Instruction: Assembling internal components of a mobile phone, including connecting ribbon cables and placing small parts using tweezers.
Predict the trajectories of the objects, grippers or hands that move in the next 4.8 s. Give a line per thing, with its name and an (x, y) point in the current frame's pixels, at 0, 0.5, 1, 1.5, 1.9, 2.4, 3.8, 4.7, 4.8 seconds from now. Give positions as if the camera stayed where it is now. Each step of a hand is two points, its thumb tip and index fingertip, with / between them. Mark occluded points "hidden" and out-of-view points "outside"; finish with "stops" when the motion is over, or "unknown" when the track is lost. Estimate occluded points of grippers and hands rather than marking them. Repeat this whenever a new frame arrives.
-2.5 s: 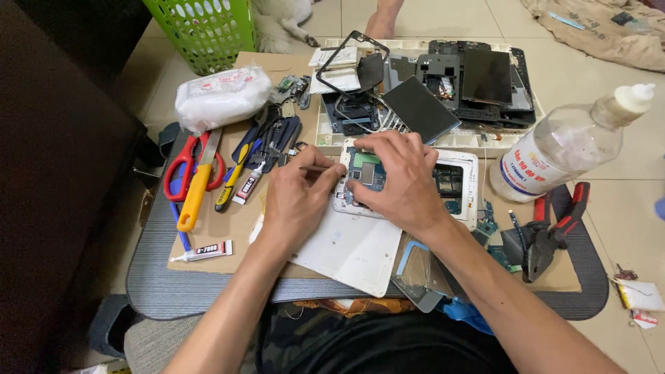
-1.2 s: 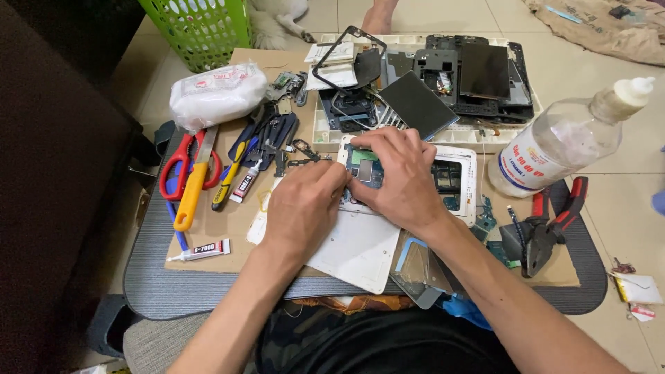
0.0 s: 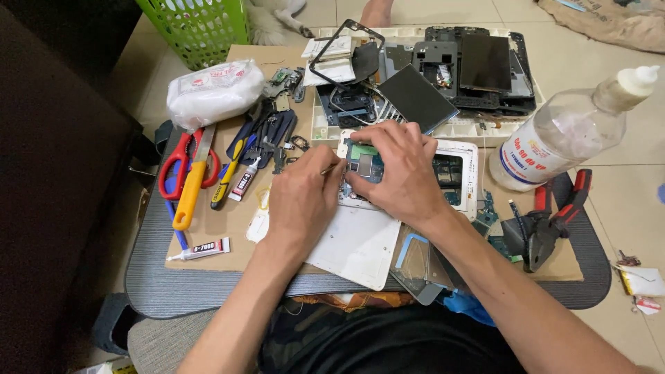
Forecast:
thin metal tweezers: (328, 169) (315, 162) (301, 153) (313, 166) hidden hidden hidden (314, 163) (310, 165)
left hand: (339, 161)/(336, 171) (338, 161)/(338, 176) (326, 154)/(324, 160) (340, 163)/(336, 166) (331, 177)/(342, 179) (331, 175)/(339, 177) (335, 176)/(343, 181) (337, 171)/(334, 166) (338, 173)/(332, 165)

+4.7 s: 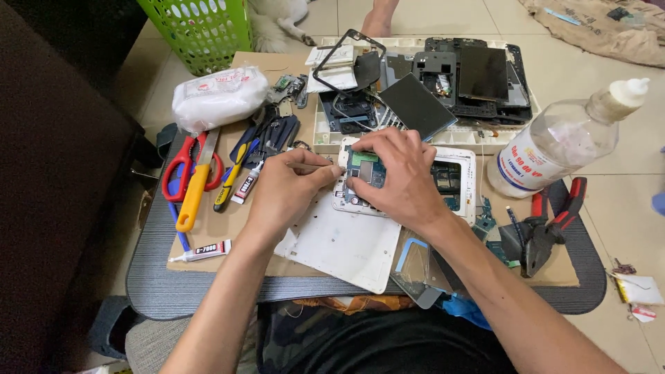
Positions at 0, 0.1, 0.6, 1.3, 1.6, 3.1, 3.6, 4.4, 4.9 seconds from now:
thin metal tweezers: (315, 167) (311, 169) (314, 177) (300, 169) (304, 172) (321, 179) (317, 177) (325, 190) (321, 180)
left hand: (338, 175)/(335, 170) (339, 177)/(333, 169) (339, 176)/(331, 172) (331, 169)/(327, 170) (337, 170)/(333, 171) (345, 177)/(341, 176) (334, 172)/(334, 174) (339, 178)/(342, 183) (336, 170)/(339, 174)
right hand: (353, 180)/(352, 149) (353, 180)/(353, 148) (351, 180)/(353, 148) (346, 183)/(356, 164) (350, 177)/(353, 173) (349, 173)/(352, 174) (351, 178)/(351, 150) stops

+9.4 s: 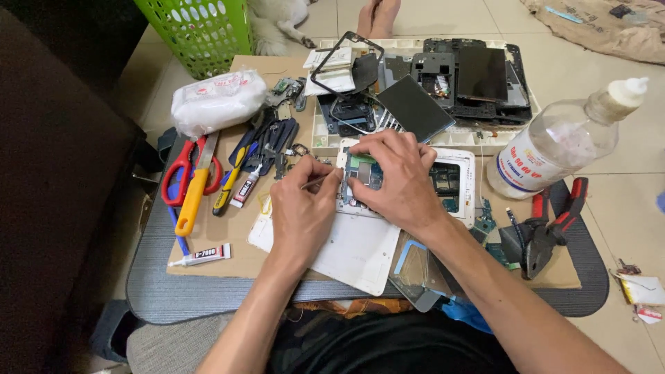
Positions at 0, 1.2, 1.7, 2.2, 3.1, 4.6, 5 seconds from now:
thin metal tweezers: (316, 182) (316, 187) (316, 187) (316, 184) (316, 188) (287, 158) (306, 163)
left hand: (335, 175)/(338, 181) (335, 178)/(340, 183) (334, 179)/(339, 182) (333, 175)/(338, 179) (335, 181)/(340, 185) (311, 170)/(312, 164) (328, 181)/(329, 173)

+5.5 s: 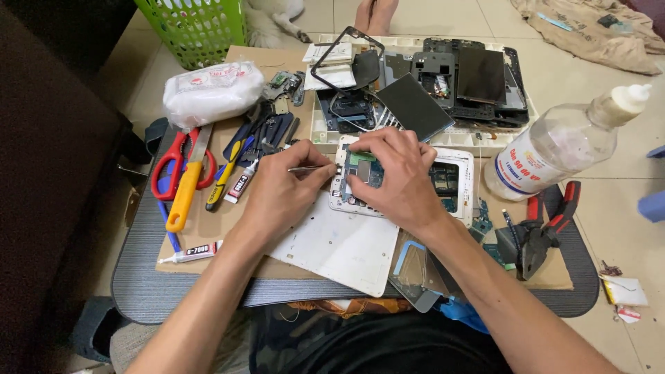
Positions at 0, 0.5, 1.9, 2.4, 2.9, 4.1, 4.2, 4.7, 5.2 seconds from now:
right hand: (349, 176)/(349, 148) (349, 177)/(351, 150) (348, 178)/(351, 153) (349, 177)/(352, 153) (349, 177)/(340, 168) (349, 177)/(351, 144) stops

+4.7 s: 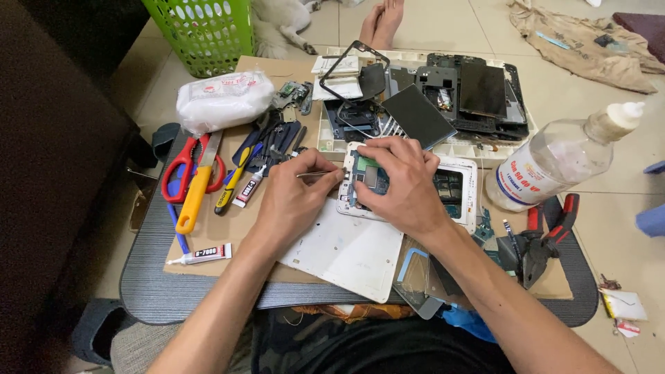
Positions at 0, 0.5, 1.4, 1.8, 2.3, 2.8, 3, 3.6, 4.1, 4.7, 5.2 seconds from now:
thin metal tweezers: (315, 175) (312, 176) (313, 178) (315, 178) (314, 172) (315, 173) (317, 175) (319, 176) (316, 170) (312, 169) (301, 164)
left hand: (341, 177)/(339, 175) (339, 179)/(335, 176) (341, 180)/(338, 177) (341, 181)/(339, 178) (340, 177)/(338, 174) (340, 178)/(338, 174) (343, 179)/(342, 175) (344, 179)/(343, 176) (344, 178)/(342, 174) (343, 178)/(343, 175) (329, 172)/(325, 163)

